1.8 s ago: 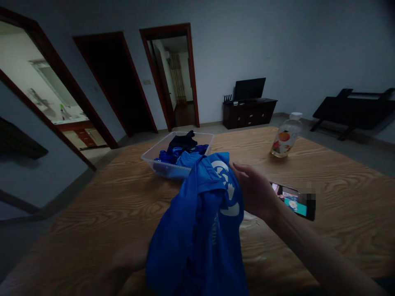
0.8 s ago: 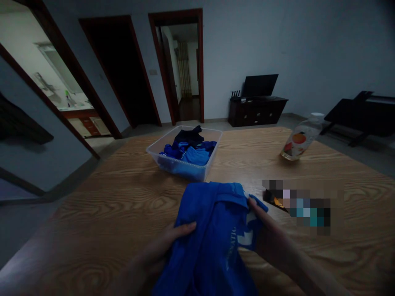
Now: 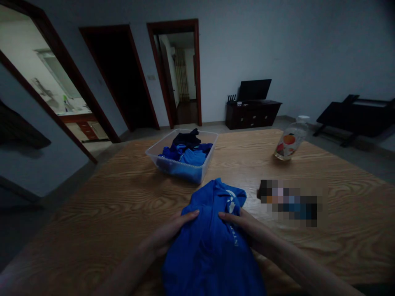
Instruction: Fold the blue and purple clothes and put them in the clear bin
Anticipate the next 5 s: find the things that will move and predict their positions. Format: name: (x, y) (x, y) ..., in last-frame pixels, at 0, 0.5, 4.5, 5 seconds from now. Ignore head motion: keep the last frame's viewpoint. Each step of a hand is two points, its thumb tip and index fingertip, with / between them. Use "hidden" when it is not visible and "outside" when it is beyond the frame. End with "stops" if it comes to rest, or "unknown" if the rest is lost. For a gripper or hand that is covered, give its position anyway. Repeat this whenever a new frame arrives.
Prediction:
blue marathon T-shirt: (213, 240) (208, 253) (175, 196) (180, 198)
left hand: (201, 209)/(207, 208) (198, 216)/(203, 215) (109, 93)/(105, 105) (133, 121)/(129, 124)
right hand: (218, 209)/(215, 205) (208, 204)/(202, 202) (220, 67)/(217, 90) (201, 110)/(201, 111)

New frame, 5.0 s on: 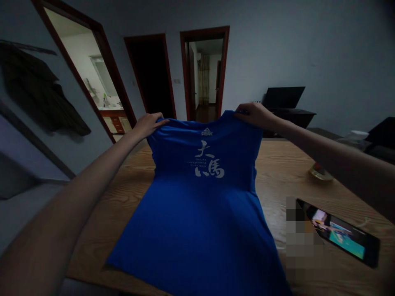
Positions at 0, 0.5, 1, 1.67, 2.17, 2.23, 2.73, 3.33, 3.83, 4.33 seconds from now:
blue marathon T-shirt: (202, 201) (201, 225) (197, 235) (194, 240) (192, 241) (192, 242) (197, 245) (193, 245) (192, 244) (192, 242)
right hand: (235, 115)/(234, 116) (243, 216)/(236, 220) unknown

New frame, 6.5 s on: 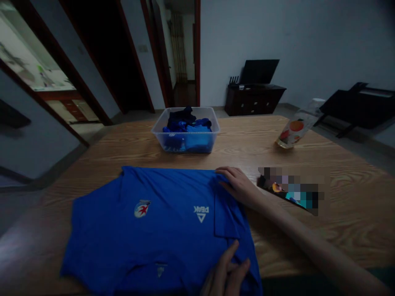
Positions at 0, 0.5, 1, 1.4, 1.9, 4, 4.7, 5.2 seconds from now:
blue marathon T-shirt: (168, 229) (179, 226) (175, 222) (180, 223) (184, 221) (179, 208) (183, 208) (192, 191)
right hand: (222, 184)/(216, 177) (219, 204)/(210, 185) (222, 202)/(213, 184) (222, 202)/(212, 184) unknown

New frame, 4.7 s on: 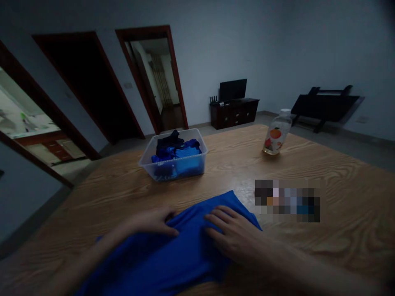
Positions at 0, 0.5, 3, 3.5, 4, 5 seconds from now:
blue marathon T-shirt: (179, 247) (183, 227) (211, 195) (198, 151) (211, 245) (213, 242)
left hand: (178, 230)/(178, 223) (187, 201)/(189, 198) (187, 155)/(186, 155) (181, 141)/(173, 142) unknown
right hand: (214, 249)/(205, 239) (208, 234)/(184, 227) (223, 159)/(215, 157) unknown

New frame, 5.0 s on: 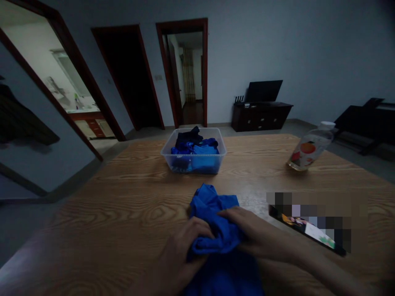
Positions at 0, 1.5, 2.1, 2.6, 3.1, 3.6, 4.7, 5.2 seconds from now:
blue marathon T-shirt: (219, 243) (212, 226) (206, 249) (208, 235) (203, 227) (207, 230) (218, 223) (218, 223)
left hand: (208, 249)/(214, 241) (207, 196)/(209, 187) (208, 295)/(212, 265) (196, 217)/(197, 208) (202, 258)/(198, 217) (200, 239)/(209, 216) unknown
right hand: (232, 240)/(219, 226) (215, 193)/(209, 186) (225, 292)/(215, 275) (210, 220)/(204, 210) (218, 262)/(205, 221) (228, 225)/(221, 212) (225, 237)/(215, 212) (226, 237)/(217, 213)

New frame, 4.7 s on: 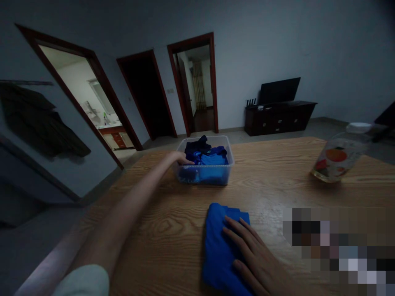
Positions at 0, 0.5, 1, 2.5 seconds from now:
dark purple-blue garment: hidden hidden (189, 141) (176, 228)
right hand: (234, 263)/(223, 231) (236, 262)/(225, 232) (238, 248)/(228, 221) (185, 241)/(175, 231)

